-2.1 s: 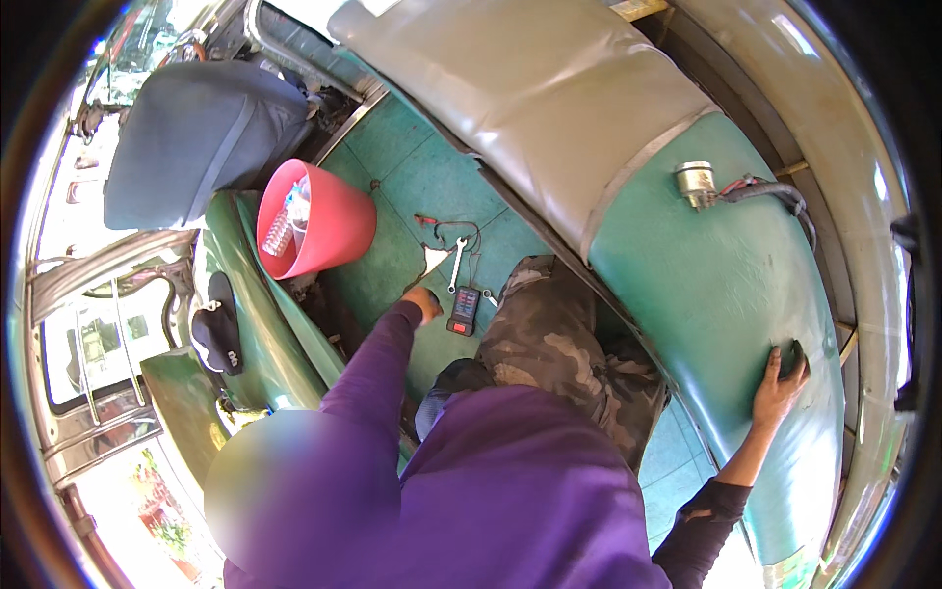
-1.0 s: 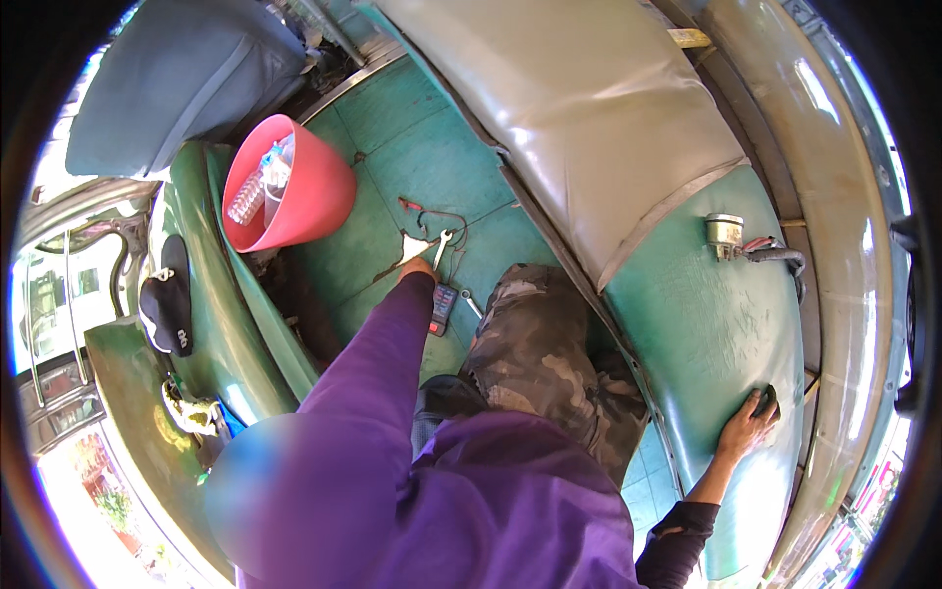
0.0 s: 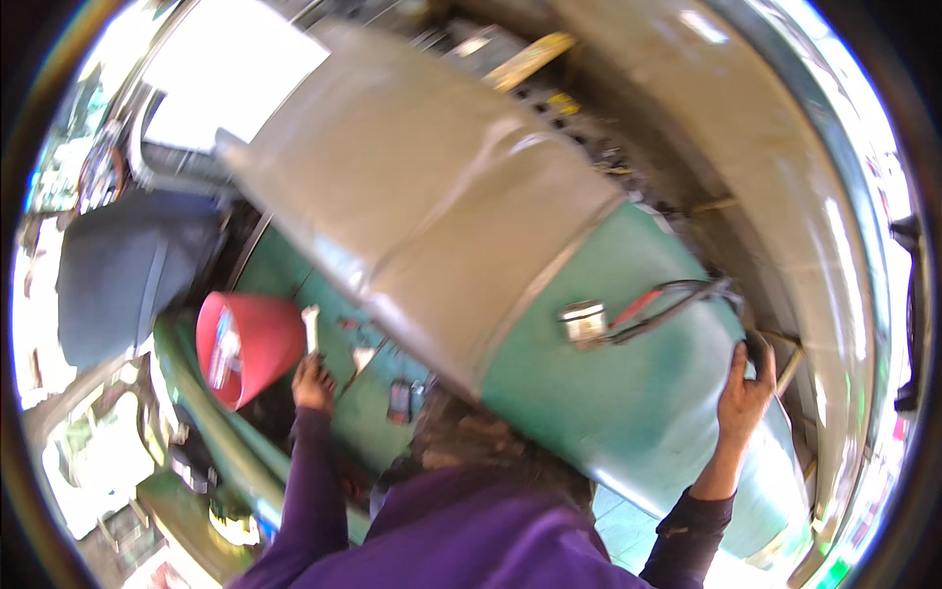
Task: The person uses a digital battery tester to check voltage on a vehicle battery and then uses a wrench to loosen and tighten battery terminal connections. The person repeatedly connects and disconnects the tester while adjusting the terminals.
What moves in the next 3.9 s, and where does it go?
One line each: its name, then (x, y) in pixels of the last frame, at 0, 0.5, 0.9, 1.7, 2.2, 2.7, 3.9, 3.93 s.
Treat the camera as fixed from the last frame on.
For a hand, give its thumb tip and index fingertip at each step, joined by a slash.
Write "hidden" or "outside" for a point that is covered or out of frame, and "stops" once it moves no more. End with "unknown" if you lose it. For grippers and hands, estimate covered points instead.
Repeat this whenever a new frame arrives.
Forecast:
larger silver combination wrench: (312, 336) (375, 348) (371, 348) (371, 348) (369, 346) (283, 344) (621, 142) (619, 141)
smaller silver combination wrench: (420, 391) (420, 391) (415, 378) (408, 358) (414, 354) hidden hidden hidden
left hand: (311, 356)/(317, 354) (392, 371)/(388, 360) (429, 381)/(430, 371) (395, 373)/(392, 367) (366, 361)/(362, 358) (301, 356)/(308, 348) (602, 64)/(591, 67) (602, 64)/(591, 67)
right hand: (743, 343)/(749, 332) (709, 360)/(722, 347) (686, 436)/(704, 421) (640, 415)/(656, 396) (627, 420)/(647, 402) (678, 321)/(686, 297) (635, 156)/(631, 155) (633, 154)/(629, 154)

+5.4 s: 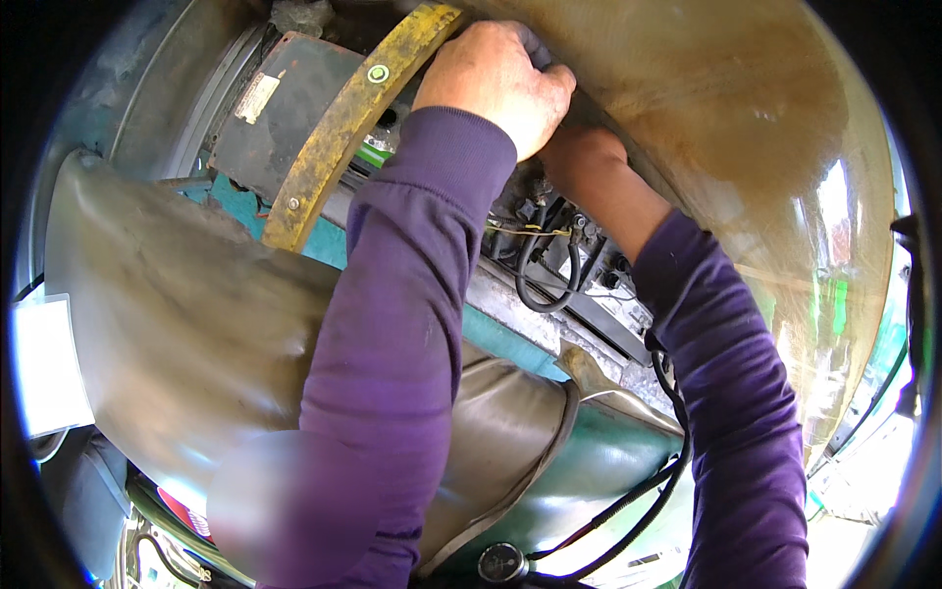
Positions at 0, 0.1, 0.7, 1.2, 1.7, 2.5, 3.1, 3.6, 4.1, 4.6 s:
larger silver combination wrench: hidden hidden hidden (565, 174) (578, 175) (602, 178) (613, 363) (603, 332) (600, 332) (646, 274)
left hand: (557, 72)/(531, 66) (557, 67)/(532, 62) (538, 61)/(522, 61) (553, 70)/(529, 65) (559, 70)/(539, 66) (521, 149)/(501, 134) (503, 171)/(487, 157) (496, 157)/(499, 164) (503, 165)/(503, 163) (516, 183)/(491, 153)
right hand: (554, 165)/(551, 158) (534, 172)/(534, 164) (554, 178)/(551, 172) (592, 187)/(581, 173) (576, 178)/(570, 170) (613, 204)/(607, 189) (607, 371)/(597, 362) (601, 357)/(590, 339) (598, 356)/(589, 336) (634, 297)/(626, 268)

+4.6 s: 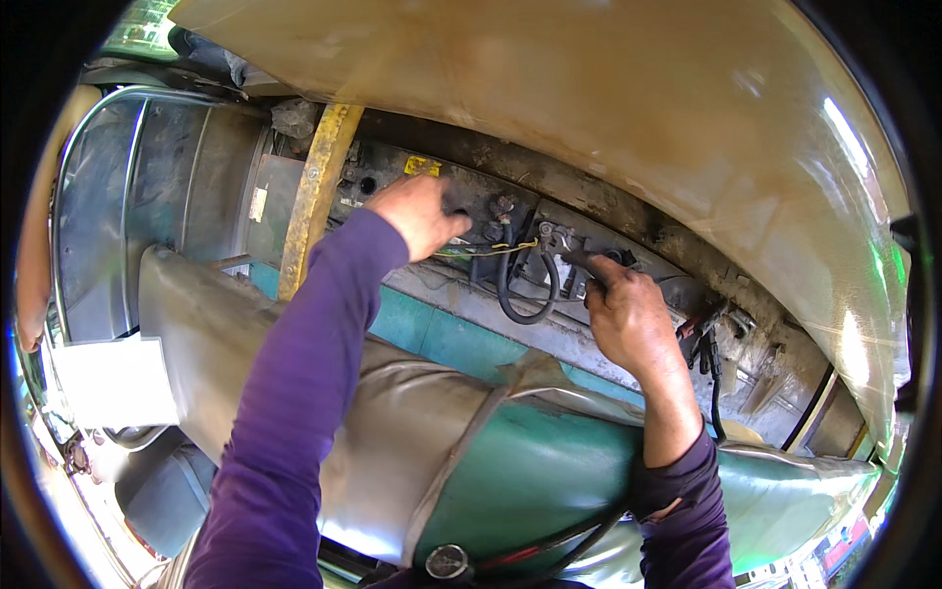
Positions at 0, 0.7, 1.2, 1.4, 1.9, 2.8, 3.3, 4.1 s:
larger silver combination wrench: (577, 265) (520, 179) (552, 177) (566, 176) (551, 172) (559, 184) (532, 161) (534, 165)
left hand: (459, 213)/(442, 193) (439, 155)/(427, 144) (453, 166)/(439, 151) (456, 170)/(444, 153) stops
right hand: (592, 292)/(583, 264) (526, 155)/(553, 159) (566, 149)/(582, 160) (588, 151)/(594, 155) (555, 151)/(573, 166) (581, 151)/(584, 162) (505, 167)/(540, 164) (510, 169)/(543, 169)

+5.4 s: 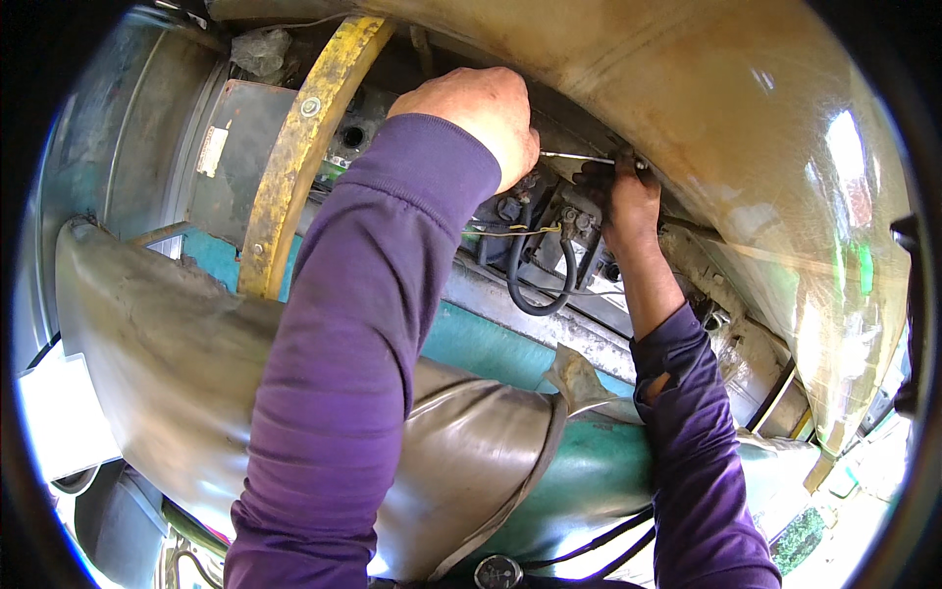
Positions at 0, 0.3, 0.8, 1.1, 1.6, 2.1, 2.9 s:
larger silver combination wrench: (583, 158) (542, 160) (569, 175) (584, 239) (530, 182) stops
left hand: (518, 136)/(494, 111) (519, 137)/(494, 111) (509, 127)/(484, 106) (500, 148)/(474, 133) (491, 158)/(477, 148) (492, 162)/(481, 153) (498, 164)/(479, 151)
right hand: (614, 147)/(607, 149) (530, 164)/(559, 160) (589, 148)/(580, 156) (552, 183)/(556, 197) (538, 190)/(549, 186) (553, 198)/(556, 195) (542, 211)/(545, 205)

